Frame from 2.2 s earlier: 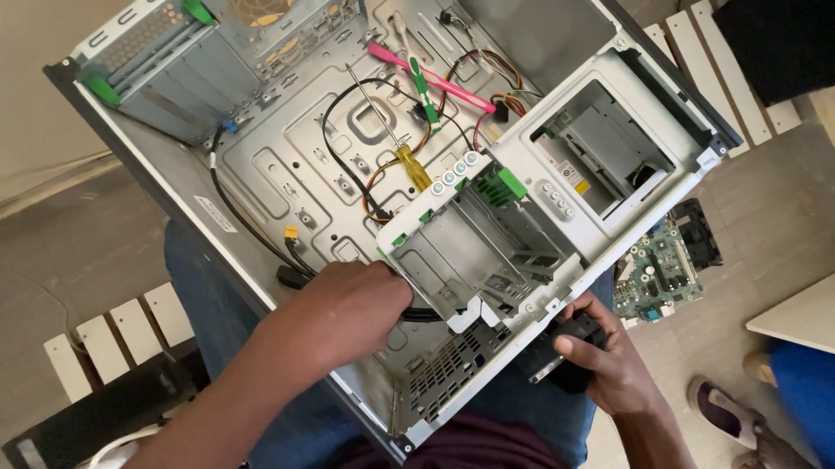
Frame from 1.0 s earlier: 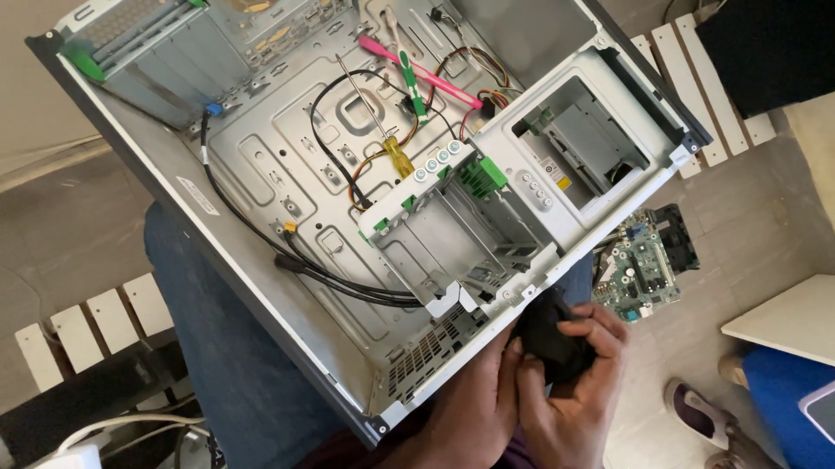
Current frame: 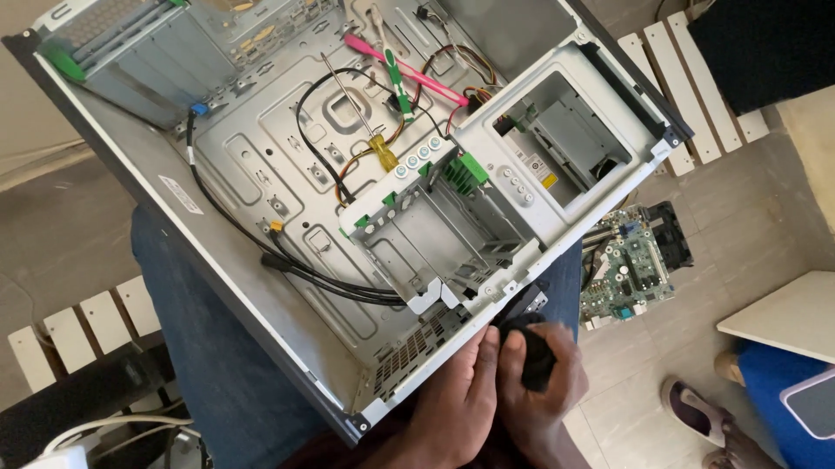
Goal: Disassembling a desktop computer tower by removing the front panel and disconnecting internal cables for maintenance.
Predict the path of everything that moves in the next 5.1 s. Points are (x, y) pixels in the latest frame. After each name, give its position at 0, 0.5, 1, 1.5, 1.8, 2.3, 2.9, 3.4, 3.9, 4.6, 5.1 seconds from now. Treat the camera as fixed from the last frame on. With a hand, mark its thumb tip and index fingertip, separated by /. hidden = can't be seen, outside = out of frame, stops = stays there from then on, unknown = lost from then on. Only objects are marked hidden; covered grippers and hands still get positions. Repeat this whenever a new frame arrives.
black cleaning cloth: (535, 356) (568, 307) (548, 336) (569, 317) (568, 321) (542, 353) (573, 307) (557, 319) (552, 321) (597, 291) (585, 306)
black front USB port module: (524, 310) (522, 319) (522, 307) (513, 317) (513, 317) (516, 309) (518, 312) (504, 322) (505, 324) (526, 314) (520, 324)
left hand: (496, 332)/(509, 306) (498, 329)/(508, 289) (500, 330)/(503, 288) (490, 329)/(502, 293) (488, 332)/(494, 293) (491, 334)/(480, 293) (493, 338)/(488, 301) (500, 344)/(487, 307) (502, 354)/(496, 312) (509, 350)/(525, 295) (525, 349)/(518, 310)
right hand: (517, 337)/(535, 332) (557, 283)/(570, 277) (533, 314)/(545, 312) (573, 282)/(559, 298) (574, 285)/(563, 300) (534, 315)/(536, 315) (574, 273)/(573, 277) (529, 302)/(554, 283) (527, 311)/(544, 288) (562, 284)/(577, 253) (551, 291)/(548, 274)

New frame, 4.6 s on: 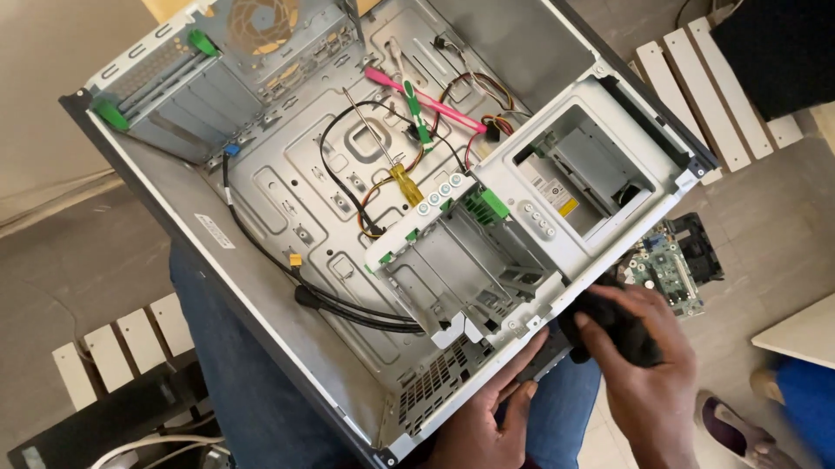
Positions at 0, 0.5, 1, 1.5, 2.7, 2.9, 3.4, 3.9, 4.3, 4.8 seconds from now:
black cleaning cloth: (618, 328) (606, 342) (597, 350) (605, 382) (597, 356) (586, 356) (587, 363) (605, 375) (595, 340) (599, 377)
black front USB port module: (547, 352) (540, 359) (534, 365) (543, 359) (530, 364) (530, 366) (529, 364) (537, 357) (529, 359) (545, 347)
left hand: (530, 388)/(545, 332) (547, 386)/(538, 345) (547, 385)/(536, 349) (547, 378)/(530, 347) (539, 377)/(528, 344) (540, 377)/(537, 349) (538, 375)/(535, 344) (534, 375)/(528, 339) (521, 378)/(529, 336) (529, 375)/(518, 338)
right hand: (583, 320)/(597, 289) (571, 327)/(568, 307) (574, 346)/(562, 315) (581, 368)/(576, 363) (554, 397)/(564, 314) (562, 365)/(555, 328) (559, 374)/(554, 324) (572, 363)/(578, 349) (555, 372)/(575, 300) (548, 376)/(573, 356)

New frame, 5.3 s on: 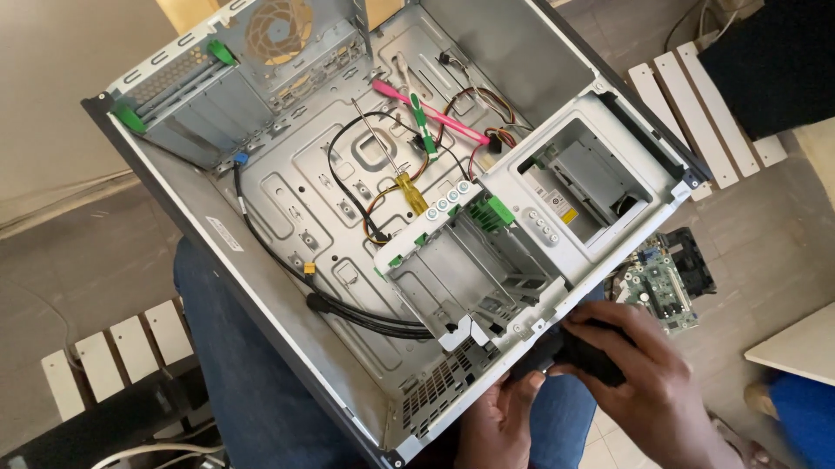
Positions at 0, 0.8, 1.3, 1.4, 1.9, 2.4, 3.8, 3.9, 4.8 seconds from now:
black cleaning cloth: (594, 354) (597, 346) (606, 341) (608, 339) (613, 342) (640, 357) (576, 384) (592, 363) (563, 381)
black front USB port module: (538, 354) (542, 357) (544, 357) (546, 357) (544, 354) (552, 354) (558, 342) (547, 355) (555, 336)
left hand: (536, 376)/(516, 348) (539, 380)/(536, 340) (544, 379)/(543, 339) (544, 380)/(542, 342) (542, 374)/(537, 335) (540, 390)/(535, 354) (536, 396)/(525, 349) (540, 396)/(528, 344) (525, 377)/(524, 334)
right hand: (555, 369)/(567, 328) (591, 341)/(567, 322) (580, 321)/(579, 331) (574, 316)/(579, 331) (593, 352)/(580, 316) (614, 345)/(616, 329) (539, 360)/(553, 348) (566, 337)/(580, 325) (528, 359)/(546, 348)

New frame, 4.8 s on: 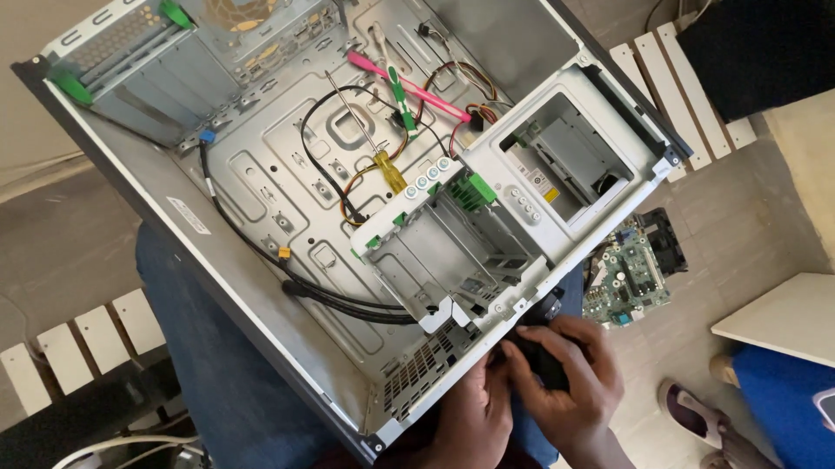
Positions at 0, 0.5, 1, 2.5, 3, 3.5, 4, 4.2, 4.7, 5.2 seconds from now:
black cleaning cloth: (544, 361) (544, 367) (561, 332) (537, 354) (550, 339) (554, 336) (551, 341) (544, 349) (547, 339) (556, 327)
black front USB port module: (536, 317) (539, 316) (520, 336) hidden (509, 346) (510, 344) hidden hidden hidden (517, 341)
left hand: (506, 358)/(506, 316) (505, 358)/(508, 314) (521, 364)/(508, 314) (513, 361)/(506, 318) (521, 370)/(508, 324) (526, 366)/(514, 317) (521, 364)/(514, 312) (516, 362)/(523, 328) (520, 370)/(521, 325) (523, 365)/(524, 330)
right hand: (509, 340)/(527, 329) (509, 350)/(517, 333) (537, 309)/(548, 298) (500, 348)/(507, 347) (518, 327)/(538, 309) (528, 312)/(542, 301) (525, 315)/(539, 313) (519, 331)/(526, 324) (520, 313)/(532, 306) (533, 300)/(543, 291)

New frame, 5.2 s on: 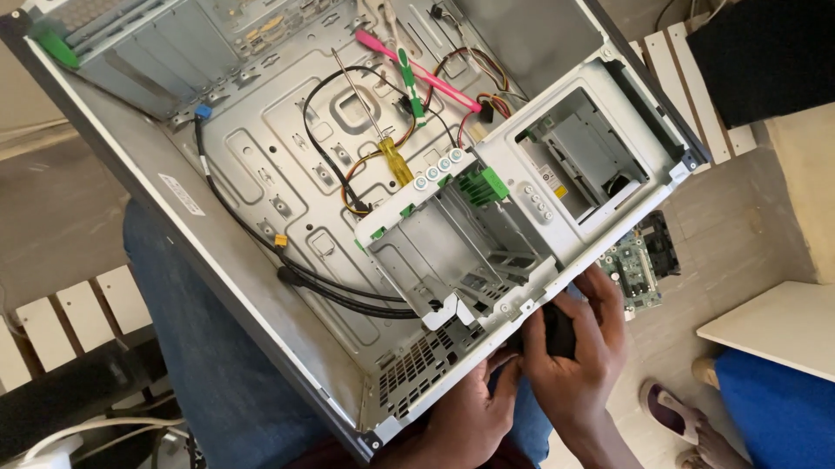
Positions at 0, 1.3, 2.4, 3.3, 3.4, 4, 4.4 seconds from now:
black cleaning cloth: (558, 328) (559, 332) (551, 344) (536, 375) (564, 339) (553, 372) (550, 372)
black front USB port module: (515, 340) (515, 344) (512, 346) (533, 332) (530, 338) (537, 327) (537, 326)
left hand: (521, 364)/(523, 329) (522, 365)/(532, 327) (516, 361)/(519, 320) (496, 380)/(499, 347) (507, 375)/(512, 344) (521, 350)/(527, 317) (521, 351)/(530, 325)
right hand: (536, 299)/(548, 291) (540, 303)/(548, 298) (532, 322)/(536, 316) (530, 355)/(525, 350) (561, 316)/(558, 306) (568, 309)/(564, 307) (573, 306)/(570, 306)

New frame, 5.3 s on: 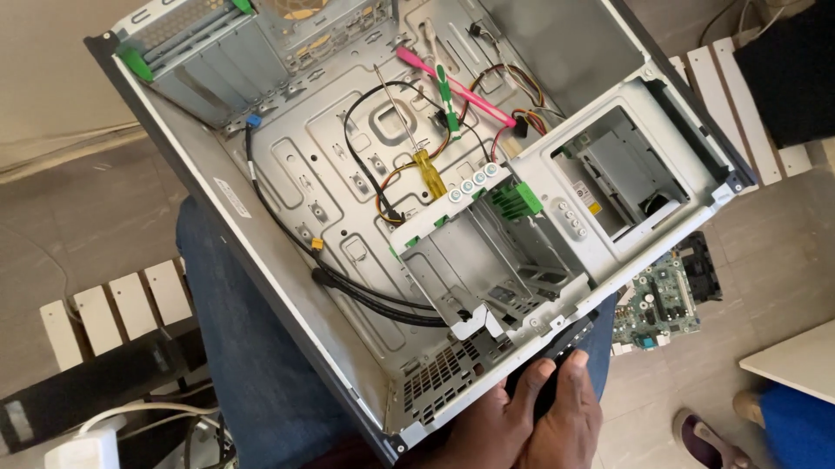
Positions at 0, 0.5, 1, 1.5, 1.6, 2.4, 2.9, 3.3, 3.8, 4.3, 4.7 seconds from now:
black cleaning cloth: (545, 393) (538, 398) (586, 369) (582, 401) (603, 372) (561, 380) (573, 352) (570, 354) (573, 351) (603, 335) (608, 336)
black front USB port module: (562, 343) (559, 340) (555, 345) (563, 348) (565, 346) (560, 347) (546, 348) (545, 351) (551, 349) stops
left hand: (546, 363)/(535, 329) (542, 360)/(538, 329) (504, 373)/(509, 339) (532, 371)/(540, 354) (532, 367)/(532, 329) (524, 369)/(514, 328) (521, 352)/(509, 313) (520, 350)/(512, 317) (532, 353)/(526, 315) (525, 358)/(526, 336) (525, 359)/(531, 332)
right hand: (600, 323)/(561, 313) (568, 358)/(536, 368) (561, 378)/(605, 359) (578, 366)/(587, 362) (589, 360)/(611, 344) (563, 348)/(548, 363) (578, 336)/(574, 337) (568, 339)/(570, 340) (579, 339)/(593, 309) (558, 346)/(577, 314) (557, 361)/(575, 311)

